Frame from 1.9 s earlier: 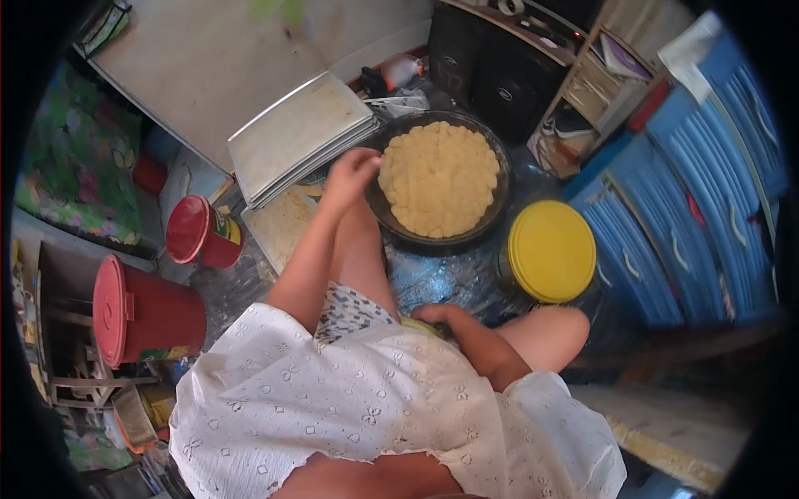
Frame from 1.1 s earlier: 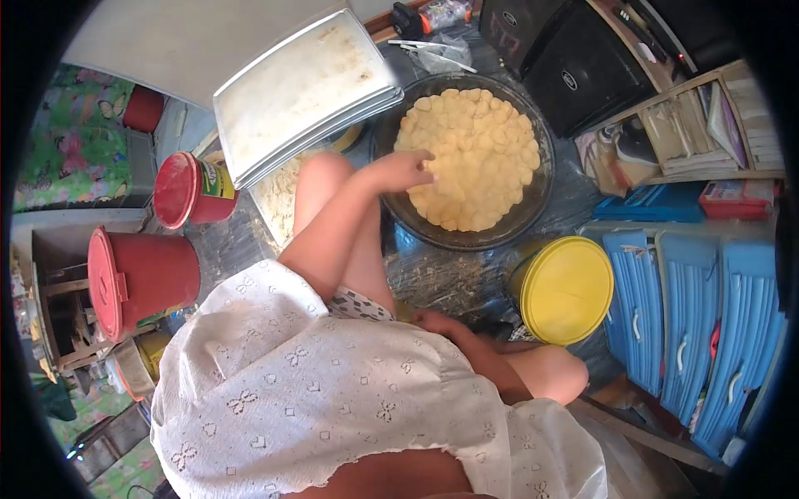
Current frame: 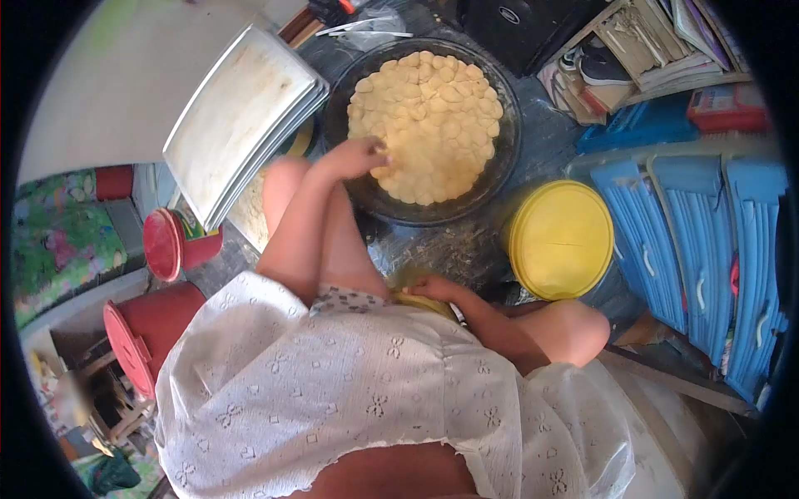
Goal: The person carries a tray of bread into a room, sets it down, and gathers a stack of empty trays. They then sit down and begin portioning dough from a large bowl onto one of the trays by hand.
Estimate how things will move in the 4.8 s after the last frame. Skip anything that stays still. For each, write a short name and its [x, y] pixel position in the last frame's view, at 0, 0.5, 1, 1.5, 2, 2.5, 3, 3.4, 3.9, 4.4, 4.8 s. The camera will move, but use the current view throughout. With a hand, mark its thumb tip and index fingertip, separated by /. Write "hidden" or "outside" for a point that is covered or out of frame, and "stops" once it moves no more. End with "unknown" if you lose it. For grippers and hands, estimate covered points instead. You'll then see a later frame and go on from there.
metal baking tray: [237, 119] [236, 112] [248, 108] [238, 133] [515, 209] [534, 226] [543, 234] [538, 232] [546, 235] stops
left hand: [389, 158]/[380, 147] [197, 191]/[179, 201] [208, 207]/[208, 211] [225, 228]/[224, 212] [469, 320]/[475, 307] [494, 205]/[484, 183] [516, 208]/[508, 196] [505, 208]/[500, 183] [507, 215]/[514, 182] [432, 125]/[417, 123] [428, 90]/[401, 79]
right hand: [405, 291]/[414, 290] [445, 262]/[454, 251] [446, 263]/[453, 257] [460, 255]/[469, 243] [547, 280]/[554, 262] [570, 282]/[564, 285] [571, 282]/[572, 281] [570, 283]/[583, 289] [516, 266]/[551, 249] [518, 236]/[550, 217] [472, 110]/[480, 87]

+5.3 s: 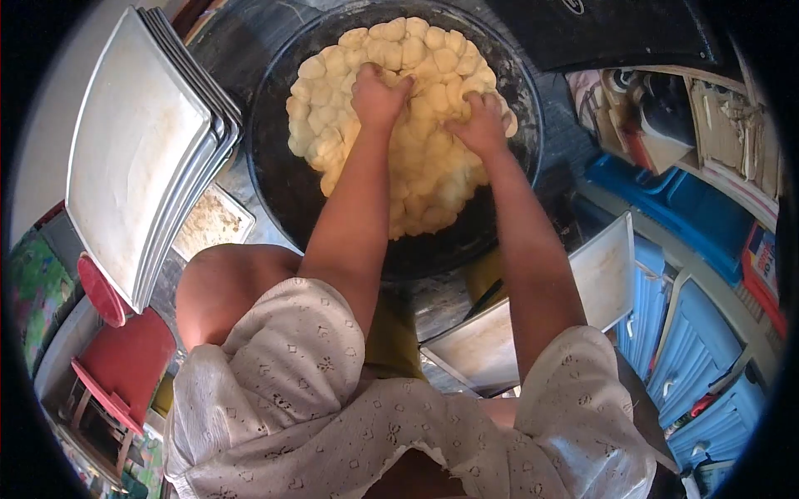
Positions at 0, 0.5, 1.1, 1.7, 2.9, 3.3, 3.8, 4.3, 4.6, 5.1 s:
handful of dough pieces: hidden hidden hidden hidden [424, 170] [475, 260] [555, 371] stops
dough piece: hidden hidden hidden hidden hidden hidden hidden [594, 269] [613, 267] hidden
dough piece: hidden hidden hidden hidden hidden hidden hidden [586, 324] [636, 317] [624, 289]
left hand: [414, 81]/[385, 73] [432, 94]/[400, 77] [441, 101]/[410, 87] [440, 110]/[412, 92] [427, 172]/[403, 153] [478, 239]/[465, 199] [562, 358]/[564, 326] [591, 284]/[596, 263] [608, 279]/[616, 267] [613, 287]/[628, 277]
right hand: [452, 117]/[476, 98] [437, 141]/[450, 103] [438, 138]/[452, 109] [455, 132]/[479, 120] [419, 188]/[441, 162] [471, 256]/[490, 217] [554, 370]/[578, 343] [583, 326]/[601, 315] [624, 317]/[634, 310] [523, 399]/[530, 388]

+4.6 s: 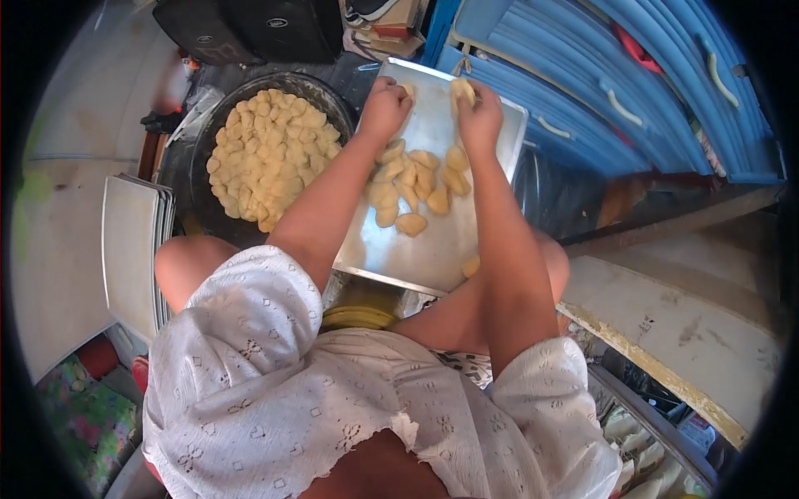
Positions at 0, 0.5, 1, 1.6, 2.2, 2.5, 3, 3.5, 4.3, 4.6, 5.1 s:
dough piece: [404, 92] hidden hidden [403, 76] stops
dough piece: [462, 91] [437, 92] stops
dough piece: [471, 266] [470, 266] [477, 129] [467, 101] stops
dough piece: [457, 157] [457, 157] [457, 157] [457, 157] [490, 111] [493, 113] stops
dough piece: hidden hidden hidden hidden hidden hidden hidden hidden [388, 140] [403, 115] [407, 111]
dough piece: hidden hidden hidden hidden hidden [421, 155] [443, 147] [443, 147] [427, 127] stops
dough piece: hidden hidden hidden hidden hidden hidden hidden hidden hidden [425, 173] [463, 131]
left hand: [408, 101]/[405, 89] [418, 100]/[415, 82] [422, 90]/[414, 62] [443, 104]/[447, 89] [464, 120]/[464, 104] [395, 144]/[388, 127] [408, 93]/[412, 73] [436, 109]/[441, 92] [385, 137]/[389, 122] [398, 122]/[402, 104] [413, 125]/[419, 105]
right hand: [455, 104]/[463, 92] [477, 266]/[483, 254] [481, 133]/[485, 127] [462, 129]/[473, 112] [487, 119]/[494, 107] [428, 144]/[434, 128] [459, 136]/[462, 125] [486, 120]/[499, 98] [430, 138]/[434, 119] [430, 183]/[424, 161] [458, 153]/[461, 133]

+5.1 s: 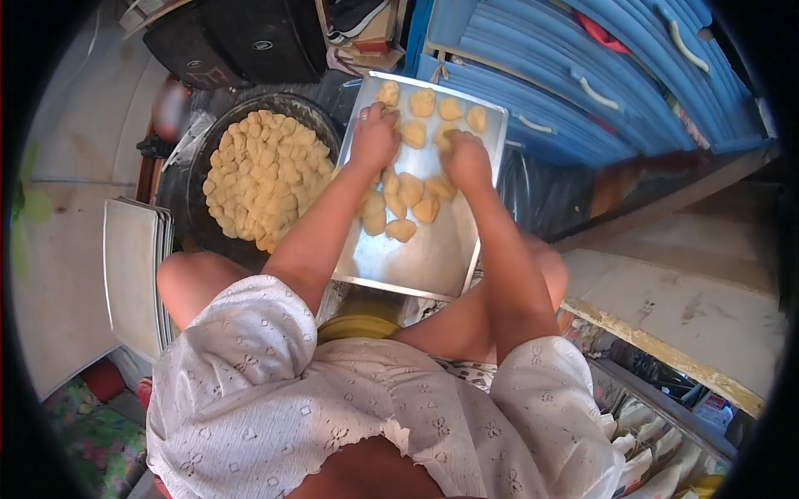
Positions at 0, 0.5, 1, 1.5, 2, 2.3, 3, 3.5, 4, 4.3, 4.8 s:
dough piece: [441, 187] [473, 150] stops
dough piece: hidden hidden [374, 186] [374, 152] [369, 156] [369, 156] [369, 156] [369, 156] [369, 156] [369, 156] [374, 161]
dough piece: hidden hidden [415, 201] [406, 159] [415, 162] [412, 163] stops
dough piece: hidden hidden hidden hidden [430, 224] [444, 206] [456, 192] [464, 182] stops
dough piece: hidden hidden hidden hidden hidden hidden hidden hidden hidden [373, 233] [411, 213]
left hand: [396, 134]/[400, 114] [444, 153]/[452, 133] [375, 193]/[375, 175] [373, 159]/[370, 146] [411, 177]/[417, 162] [422, 183]/[429, 170] [364, 181]/[363, 166] [366, 174]/[363, 150] [363, 201]/[357, 185] [366, 202]/[360, 186] [369, 175]/[360, 151]
right hand: [442, 157]/[443, 138] [471, 147]/[483, 138] [415, 200]/[413, 183] [396, 187]/[400, 171] [431, 200]/[438, 189] [445, 203]/[453, 192] [431, 183]/[445, 162] [406, 190]/[409, 173] [390, 208]/[401, 195] [365, 240]/[367, 221] [402, 226]/[414, 216]

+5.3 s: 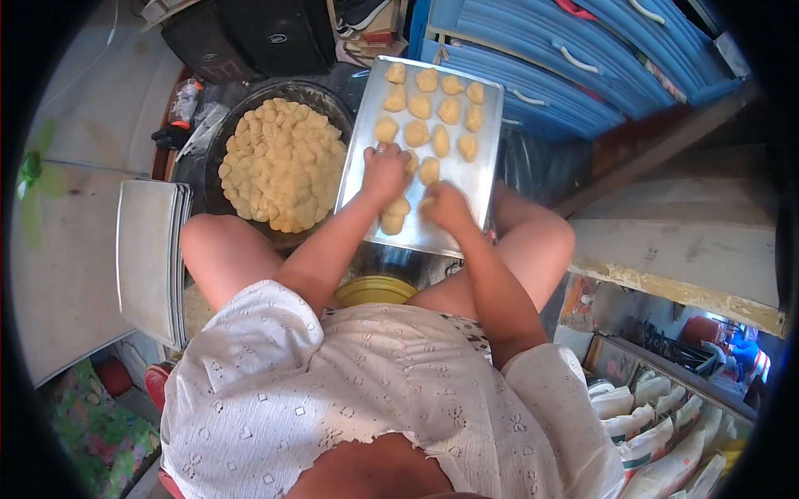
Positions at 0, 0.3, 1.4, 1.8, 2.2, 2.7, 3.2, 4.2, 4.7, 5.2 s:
dough piece: [428, 206] [458, 180] stops
dough piece: hidden hidden hidden hidden hidden hidden [422, 198] [433, 209] [427, 213] [427, 213]
left hand: [410, 175]/[410, 160] [431, 183]/[432, 176] [374, 205]/[372, 189] [301, 187]/[294, 185] [312, 193]/[302, 179] [289, 184]/[285, 182] [423, 199]/[431, 192] [429, 220]/[435, 208] [409, 204]/[409, 193] [442, 168]/[439, 156]
right hand: [428, 206]/[430, 191] [463, 179]/[466, 172] [397, 206]/[404, 195] [498, 469]/outside unknown

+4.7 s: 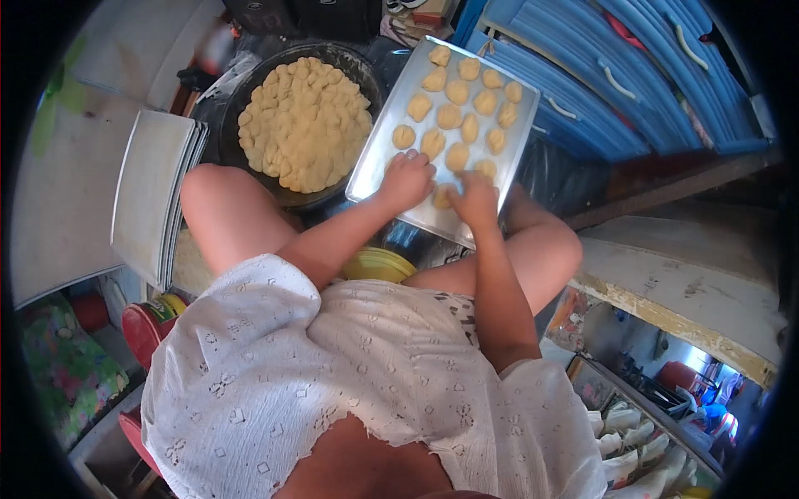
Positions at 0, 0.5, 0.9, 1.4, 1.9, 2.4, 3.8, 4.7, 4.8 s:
left hand: [430, 182]/[431, 172] [468, 155]/[468, 143] [478, 141]/[480, 133] [427, 150]/[429, 134] [414, 192]/[417, 177] [394, 179]/[399, 165] [368, 104]/[353, 78] [165, 241]/[158, 232] [165, 241]/[160, 234]
right hand: [454, 191]/[461, 175] [486, 161]/[494, 150] [485, 147]/[499, 135] [457, 161]/[462, 151] [437, 199]/[439, 184] [427, 187]/[432, 172] [452, 137]/[471, 119] [166, 220]/[176, 217] [166, 221]/[176, 215]

